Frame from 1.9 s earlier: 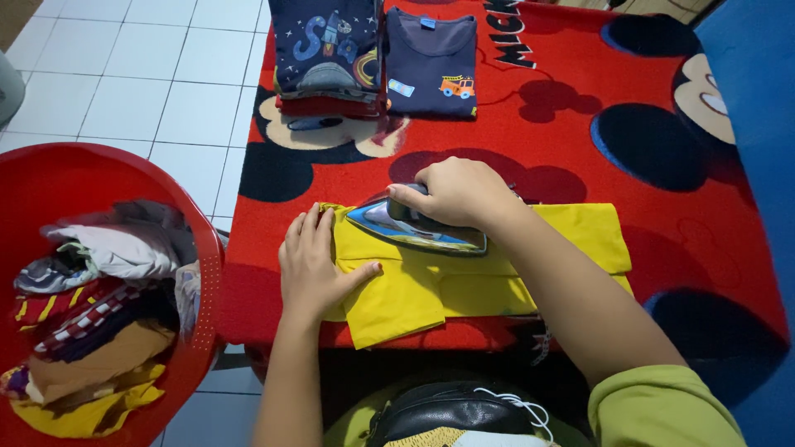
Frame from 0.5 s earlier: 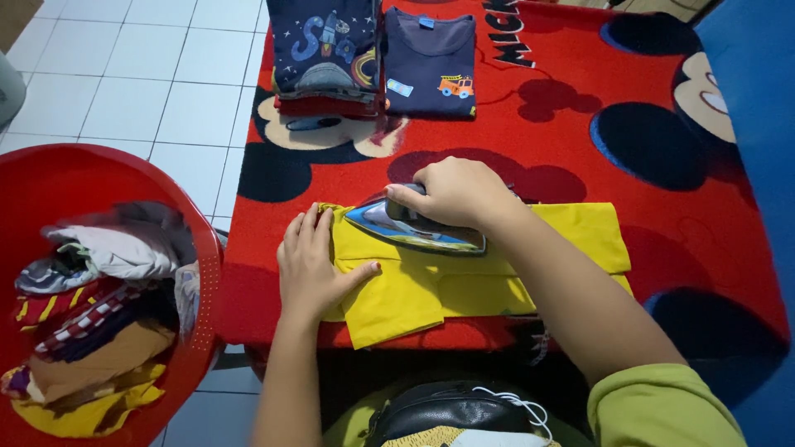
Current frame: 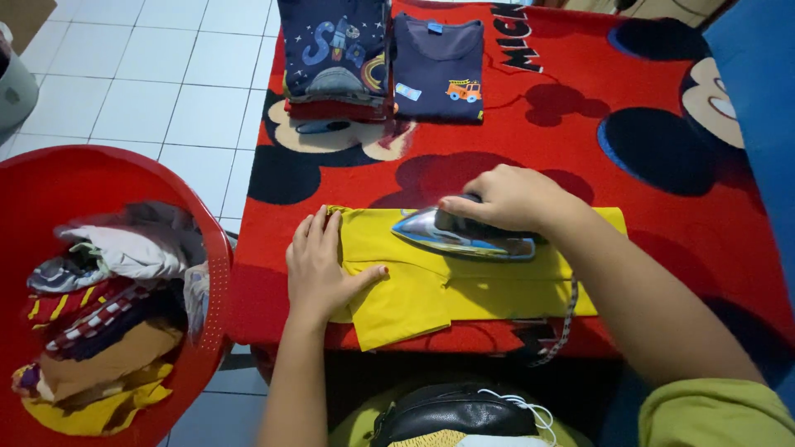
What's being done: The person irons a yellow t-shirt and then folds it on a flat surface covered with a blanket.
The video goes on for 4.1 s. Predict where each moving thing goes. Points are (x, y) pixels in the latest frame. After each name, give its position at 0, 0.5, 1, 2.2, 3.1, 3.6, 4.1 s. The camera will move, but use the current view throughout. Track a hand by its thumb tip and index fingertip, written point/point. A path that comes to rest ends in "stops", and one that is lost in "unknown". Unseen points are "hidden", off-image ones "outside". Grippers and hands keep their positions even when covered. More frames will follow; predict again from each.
clothes iron: (470, 233) (452, 234) (449, 235) (524, 234) (432, 228) (482, 233) (483, 233)
left hand: (389, 272)/(335, 215) (393, 287)/(328, 210) (394, 286)/(323, 208) (336, 204)/(326, 202) (328, 207)/(326, 203) stops
right hand: (443, 207)/(472, 213) (426, 210)/(450, 215) (416, 210)/(451, 220) (510, 204)/(529, 211) (400, 199)/(433, 210) (458, 202)/(482, 215) (461, 204)/(482, 211)

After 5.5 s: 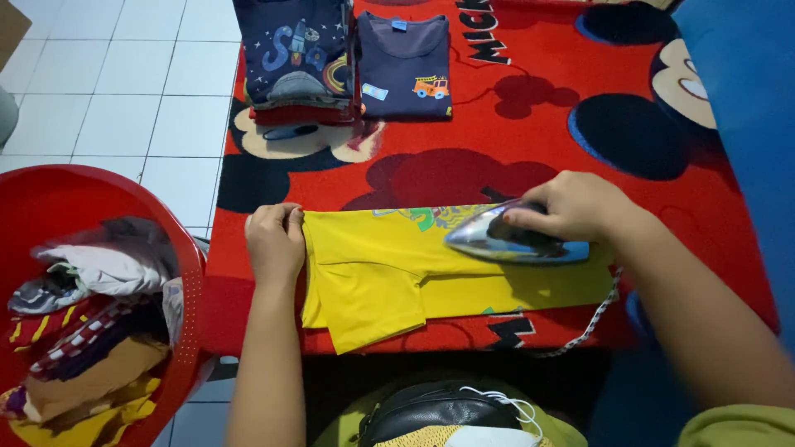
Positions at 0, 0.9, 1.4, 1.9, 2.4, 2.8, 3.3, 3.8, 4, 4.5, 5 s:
clothes iron: (519, 237) (508, 229) (428, 236) (396, 236) (481, 244) (389, 271) (434, 278) (393, 302) (441, 279) (516, 248) (519, 246)
left hand: (296, 208)/(296, 209) (320, 267)/(313, 254) (340, 356)/(339, 324) (333, 344)/(339, 326) (336, 341)/(341, 329) (339, 339)/(324, 316) (342, 336)/(318, 297) (341, 337)/(316, 284) (336, 337)/(334, 302) (337, 283)/(345, 267) (337, 230)/(325, 221)
right hand: (510, 215)/(525, 213) (494, 194)/(515, 201) (399, 204)/(427, 208) (359, 204)/(396, 210) (466, 208)/(488, 211) (358, 254)/(398, 250) (425, 281)/(452, 269) (374, 319)/(418, 299) (425, 283)/(454, 269) (511, 213)/(531, 217) (512, 214)/(532, 219)

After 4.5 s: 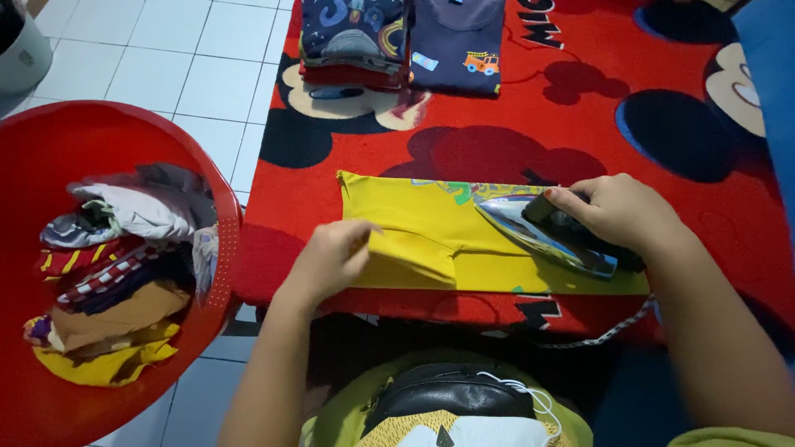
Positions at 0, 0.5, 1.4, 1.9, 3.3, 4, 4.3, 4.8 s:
clothes iron: (549, 232) (552, 231) (471, 218) (391, 219) (452, 226) (427, 210) (479, 218) (497, 219)
left hand: (368, 248)/(376, 233) (371, 196)/(360, 186) (361, 237)/(355, 210) (312, 229)/(308, 204) (317, 221)/(314, 205) (370, 210)/(360, 187) (384, 219)/(368, 187) (387, 221)/(361, 184)
right hand: (550, 196)/(566, 204) (551, 197)/(566, 206) (456, 171)/(473, 183) (358, 180)/(398, 199) (427, 191)/(450, 206) (406, 159)/(441, 187) (460, 171)/(485, 196) (483, 174)/(507, 201)

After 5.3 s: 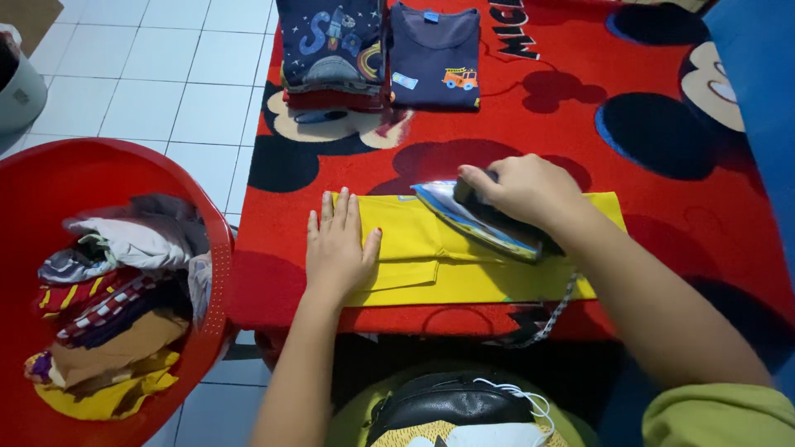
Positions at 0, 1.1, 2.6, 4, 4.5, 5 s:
clothes iron: (481, 219) (530, 224) (729, 205) (734, 208) (738, 213) (738, 213)
yellow t-shirt: (472, 257) (472, 257) (472, 257) (475, 252) (445, 250) (421, 249)
left hand: (376, 232)/(350, 196) (424, 237)/(405, 199) (543, 259)/(527, 211) (615, 265)/(615, 241) (524, 232)/(521, 215) (387, 255)/(394, 205)
right hand: (463, 172)/(488, 196) (526, 185)/(545, 205) outside/(738, 235) outside/(787, 256) (638, 231)/(675, 223) (509, 231)/(519, 222)

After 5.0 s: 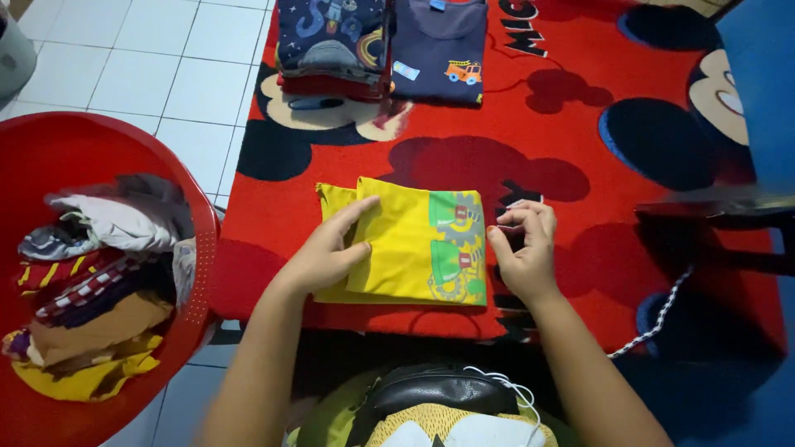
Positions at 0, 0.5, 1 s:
yellow t-shirt: (404, 245) (389, 245) (384, 248)
left hand: (367, 249)/(377, 198) (329, 251)/(332, 208) (335, 226)/(311, 211)
right hand: (492, 230)/(503, 222) (460, 239)/(468, 225) (416, 250)/(420, 213)

